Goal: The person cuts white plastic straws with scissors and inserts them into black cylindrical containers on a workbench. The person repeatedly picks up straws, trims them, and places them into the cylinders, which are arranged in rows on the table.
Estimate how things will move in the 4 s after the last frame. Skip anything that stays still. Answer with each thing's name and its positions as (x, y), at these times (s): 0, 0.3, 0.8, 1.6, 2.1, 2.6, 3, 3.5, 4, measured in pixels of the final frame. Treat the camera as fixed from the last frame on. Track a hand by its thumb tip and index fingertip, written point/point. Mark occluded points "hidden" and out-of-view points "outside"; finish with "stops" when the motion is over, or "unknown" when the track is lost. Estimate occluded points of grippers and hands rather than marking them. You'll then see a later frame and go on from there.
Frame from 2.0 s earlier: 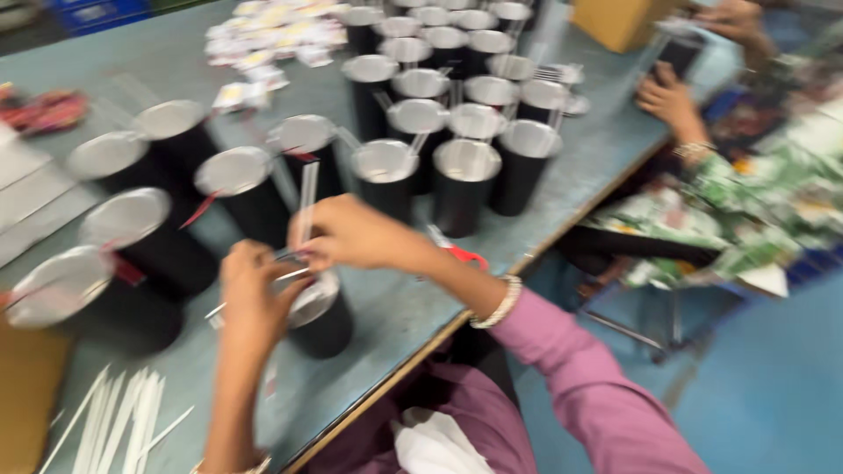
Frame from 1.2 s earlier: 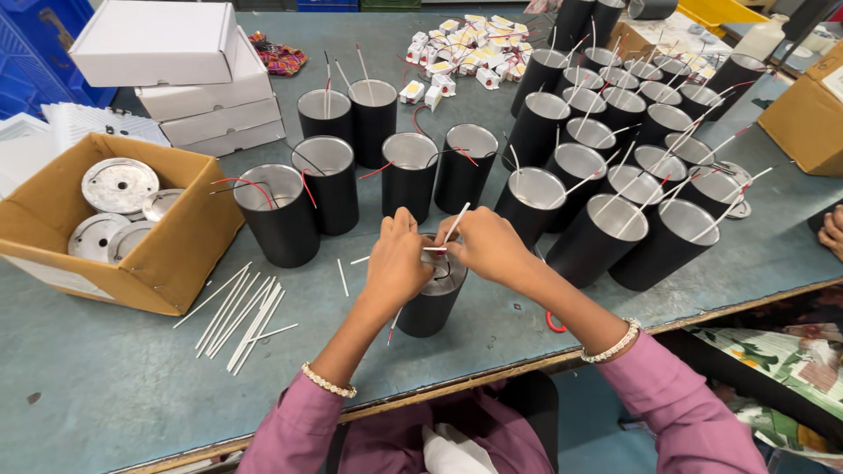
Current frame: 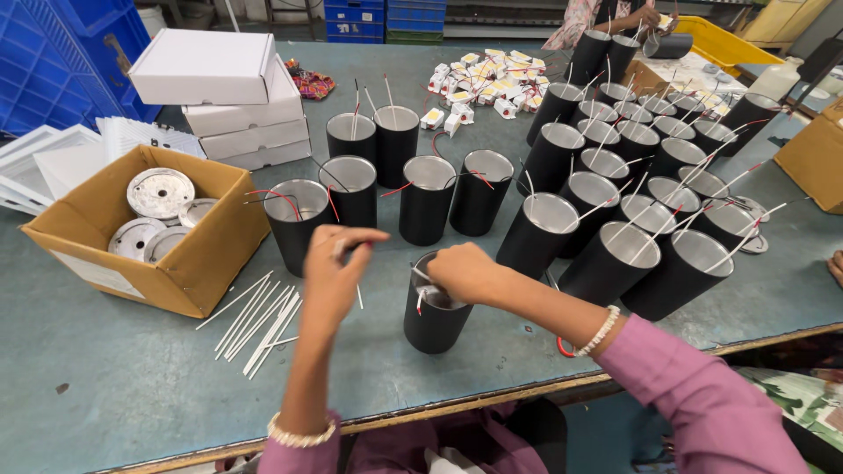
black cylindrical container: (437, 313) (437, 313) (458, 294) (754, 273) (724, 281) stops
black cylindrical container: (427, 199) (427, 199) (427, 199) (427, 199) (427, 199) (437, 208) (462, 302) (457, 296) (440, 303)
white plastic straw: (424, 276) (458, 265) (479, 252) hidden hidden hidden hidden hidden hidden
white plastic straw: hidden hidden hidden (399, 307) (526, 320) (586, 329) (565, 327) (512, 246) (487, 214)
left hand: (367, 252)/(380, 239) (230, 337)/(246, 326) unknown
right hand: (450, 288)/(446, 285) (457, 293)/(451, 246) (444, 320)/(495, 265) (720, 271)/(809, 272) (503, 335)/(486, 332) (572, 350)/(553, 344) (571, 347)/(556, 343) (533, 265)/(524, 249) (497, 223)/(489, 215)

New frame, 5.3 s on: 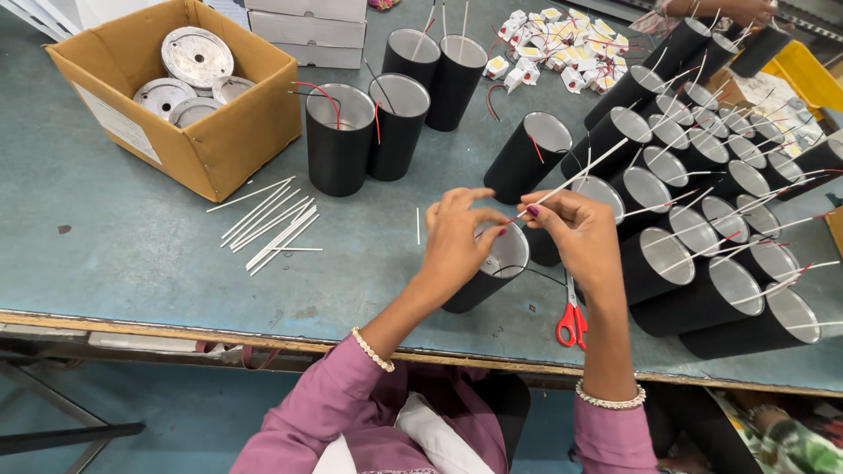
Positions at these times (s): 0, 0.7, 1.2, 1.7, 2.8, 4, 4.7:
white plastic straw: (572, 179) (489, 216) (470, 203) stops
white plastic straw: hidden hidden hidden (466, 200) (661, 218) (586, 218) (474, 238)
left hand: (501, 232)/(503, 223) (402, 222)/(394, 207) (294, 232)/(288, 231) (461, 213)/(456, 204) (526, 249)/(522, 243) (500, 266)/(491, 258) (408, 245)/(416, 229)
right hand: (533, 207)/(525, 202) (485, 242)/(478, 235) (482, 249)/(487, 233) (482, 255)/(480, 227) (599, 228)/(600, 217) (542, 238)/(534, 230) (479, 259)/(487, 257)

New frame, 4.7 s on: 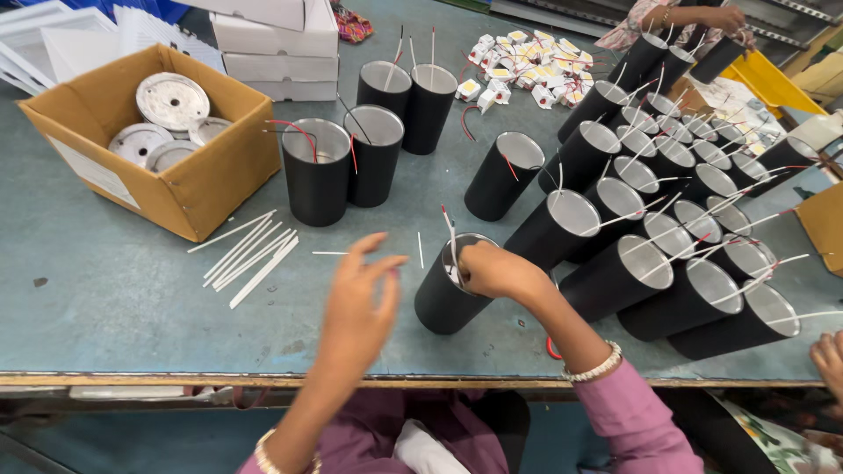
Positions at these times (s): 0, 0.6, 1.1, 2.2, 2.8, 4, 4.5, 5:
black cylindrical container: (454, 286) (474, 293) (678, 352) stops
black cylindrical container: (373, 154) (373, 154) (373, 154) (379, 168) (442, 312) (460, 324) stops
white plastic straw: (452, 240) (468, 244) (722, 307) hidden hidden hidden hidden hidden
white plastic straw: (457, 267) (488, 287) (721, 358) (716, 350) stops
white plastic straw: hidden hidden hidden hidden (294, 295) (439, 267) (552, 253) (591, 244)
white plastic straw: hidden hidden hidden hidden (290, 297) (346, 215) (515, 259) (519, 269)
left hand: (393, 279)/(399, 263) (231, 298)/(206, 286) (241, 299)/(232, 291) (252, 300)/(246, 294) (277, 309)/(268, 306) (349, 255)/(359, 256) (501, 292)/(499, 283) (497, 282)/(508, 265)
right hand: (464, 287)/(471, 285) (438, 321)/(489, 293) (625, 346)/(710, 378) (378, 174)/(395, 161) (465, 345)/(478, 329) (442, 305)/(449, 292) (517, 264)/(508, 264) (555, 259)/(549, 249)

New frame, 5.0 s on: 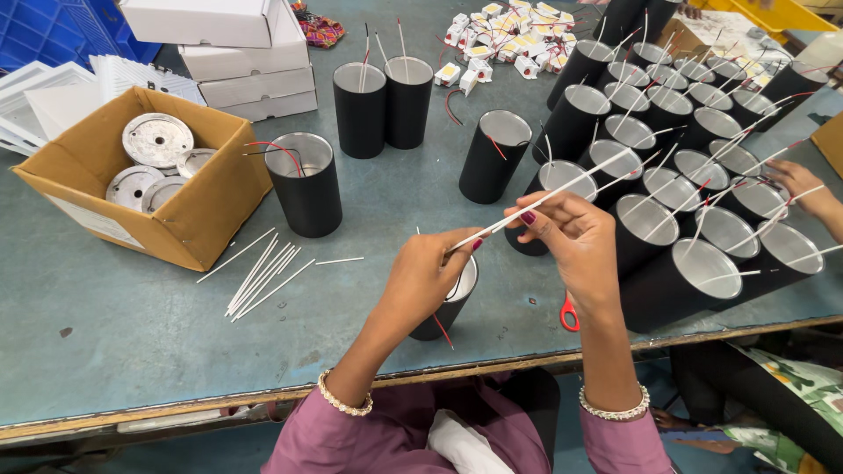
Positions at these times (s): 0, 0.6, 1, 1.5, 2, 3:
white plastic straw: (560, 191) (553, 189) (551, 190) (547, 203) (556, 209) (472, 236)
white plastic straw: (494, 229) (498, 229) (502, 232) (498, 252) (487, 260) (418, 249)
left hand: (473, 247)/(483, 227) (478, 246)/(488, 230) (479, 248)/(490, 234) (476, 272)/(472, 259) (457, 271)/(453, 262) (411, 271)/(408, 263)
right hand: (526, 213)/(519, 204) (516, 214)/(513, 202) (515, 218)/(513, 210) (513, 225)/(508, 216) (491, 241)/(485, 235) (467, 285)/(471, 277)

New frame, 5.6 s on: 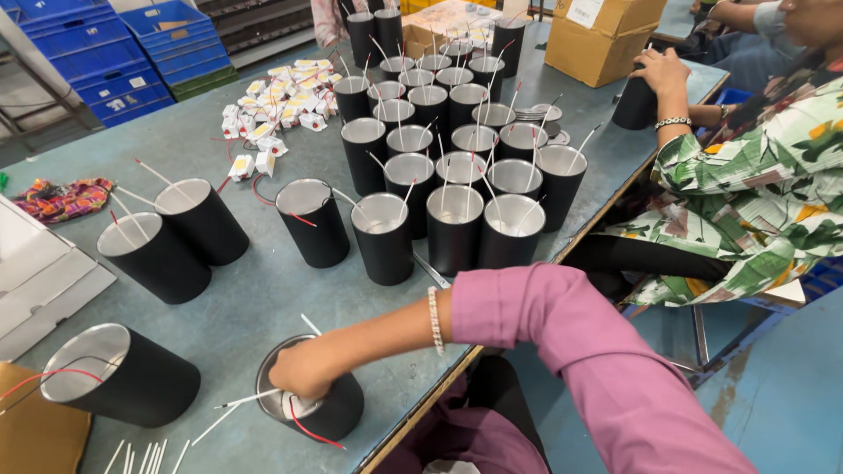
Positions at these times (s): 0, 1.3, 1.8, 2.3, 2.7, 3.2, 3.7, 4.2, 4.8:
black cylindrical container: (314, 391) (314, 391) (314, 391) (314, 391) (314, 391) (314, 391) (314, 391) (312, 403) (309, 297)
white plastic straw: (253, 398) (289, 407) (289, 407) (289, 407) (289, 407) (289, 407) (289, 407) hidden hidden
white plastic straw: hidden (371, 319) (321, 314) (321, 320) (327, 345) (289, 352) (335, 387) (306, 434) hidden
right hand: (315, 390)/(314, 389) (324, 372)/(306, 366) (287, 376)/(279, 365) (287, 384)/(285, 374) (284, 384)/(280, 371) (288, 390)/(294, 379) (301, 387)/(302, 380) (327, 445)/(332, 422) (325, 305)/(329, 280)

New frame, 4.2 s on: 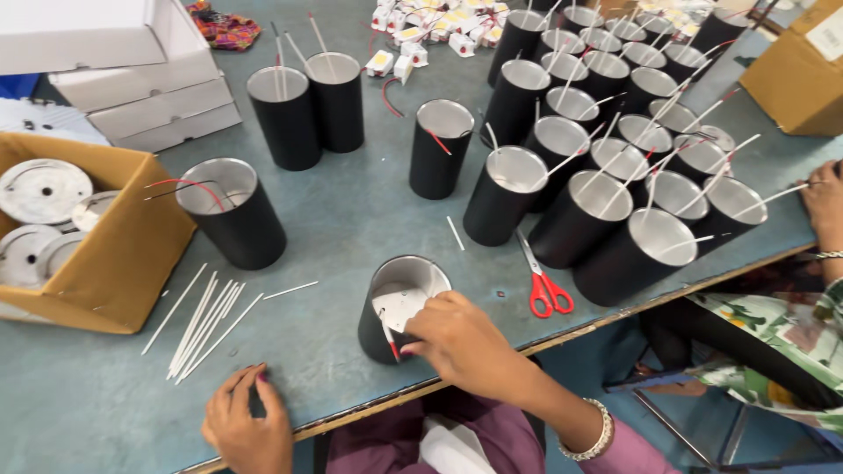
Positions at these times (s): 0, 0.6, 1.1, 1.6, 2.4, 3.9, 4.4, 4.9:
black cylindrical container: (402, 308) (424, 212) (390, 185) stops
black cylindrical container: (232, 212) (232, 212) (232, 212) (211, 214) (394, 312) stops
white plastic straw: hidden hidden (189, 327) (182, 321) (221, 302) (446, 289) (476, 201) (465, 197)
white plastic straw: hidden hidden (199, 326) (187, 322) (226, 301) (425, 289) (422, 290) (435, 305)
left hand: (262, 378)/(261, 369) (251, 377)/(243, 365) (190, 352)/(161, 343) (175, 351)/(165, 352) (203, 353)/(214, 346) (400, 298)/(401, 277) (399, 300)/(399, 276) (405, 307)/(406, 283)
right hand: (403, 350)/(413, 333) (436, 226)/(447, 204) (379, 184)/(382, 159) (211, 230)/(229, 196) (414, 341)/(416, 309) (441, 247)/(428, 236) (450, 230)/(449, 225) (441, 226)/(440, 218)

